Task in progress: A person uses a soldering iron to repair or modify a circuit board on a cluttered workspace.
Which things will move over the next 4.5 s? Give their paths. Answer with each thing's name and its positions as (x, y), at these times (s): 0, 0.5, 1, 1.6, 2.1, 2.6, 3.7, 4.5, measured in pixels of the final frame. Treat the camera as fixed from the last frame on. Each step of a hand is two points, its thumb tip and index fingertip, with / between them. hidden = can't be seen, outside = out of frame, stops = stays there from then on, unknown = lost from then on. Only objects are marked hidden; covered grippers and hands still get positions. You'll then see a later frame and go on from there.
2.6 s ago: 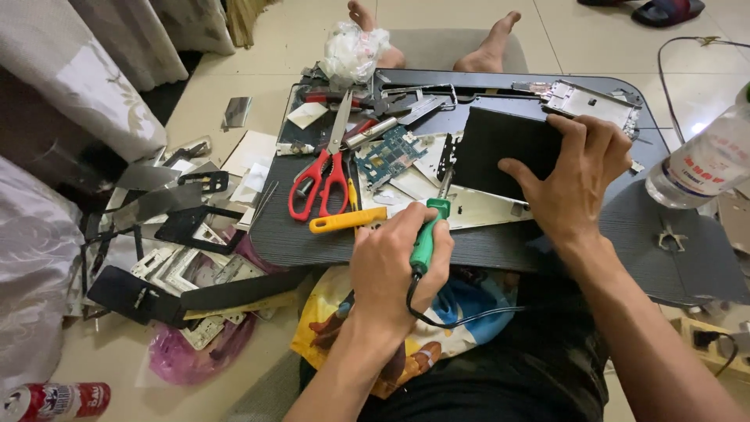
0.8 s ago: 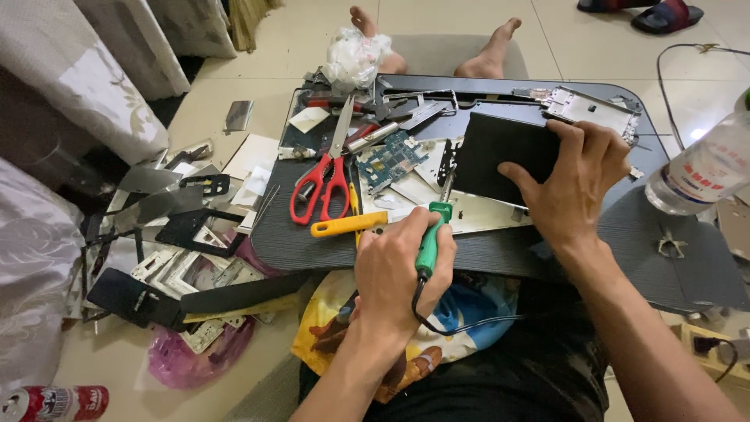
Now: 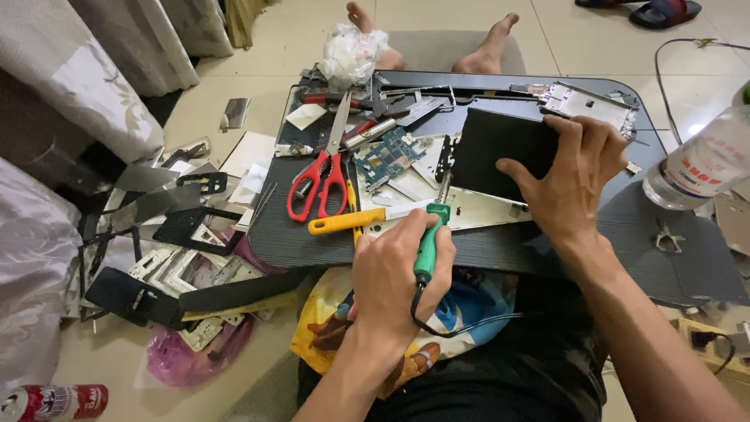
green soldering iron: (430, 233) (427, 226) (429, 223) (432, 216) (432, 213) (428, 221) (425, 223) (428, 231)
left hand: (445, 232)/(440, 233) (441, 226)/(437, 222) (453, 220)/(439, 211) (455, 213)/(447, 204) (445, 209)/(445, 200) (440, 219)/(440, 209) (447, 210)/(442, 217) (455, 223)/(450, 221)

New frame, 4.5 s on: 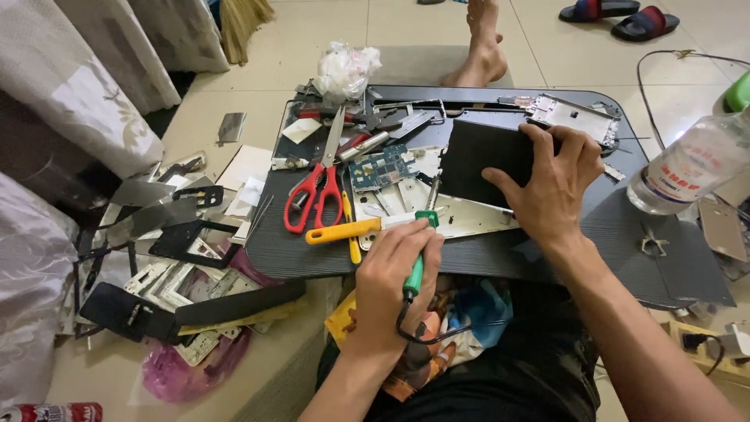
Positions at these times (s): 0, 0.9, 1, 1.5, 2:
green soldering iron: (421, 243) (411, 234) (411, 231) (407, 233) (445, 237)
black phone back cover: (502, 165) (520, 141) (522, 144) (524, 191) (520, 190)
left hand: (446, 234)/(441, 233) (436, 233)/(424, 220) (439, 234)/(423, 218) (436, 238)/(419, 221) (472, 239)/(459, 220)
right hand: (484, 170)/(523, 126) (532, 150)/(543, 121) (540, 154)/(543, 141) (537, 207)/(547, 193) (527, 199)/(576, 168)

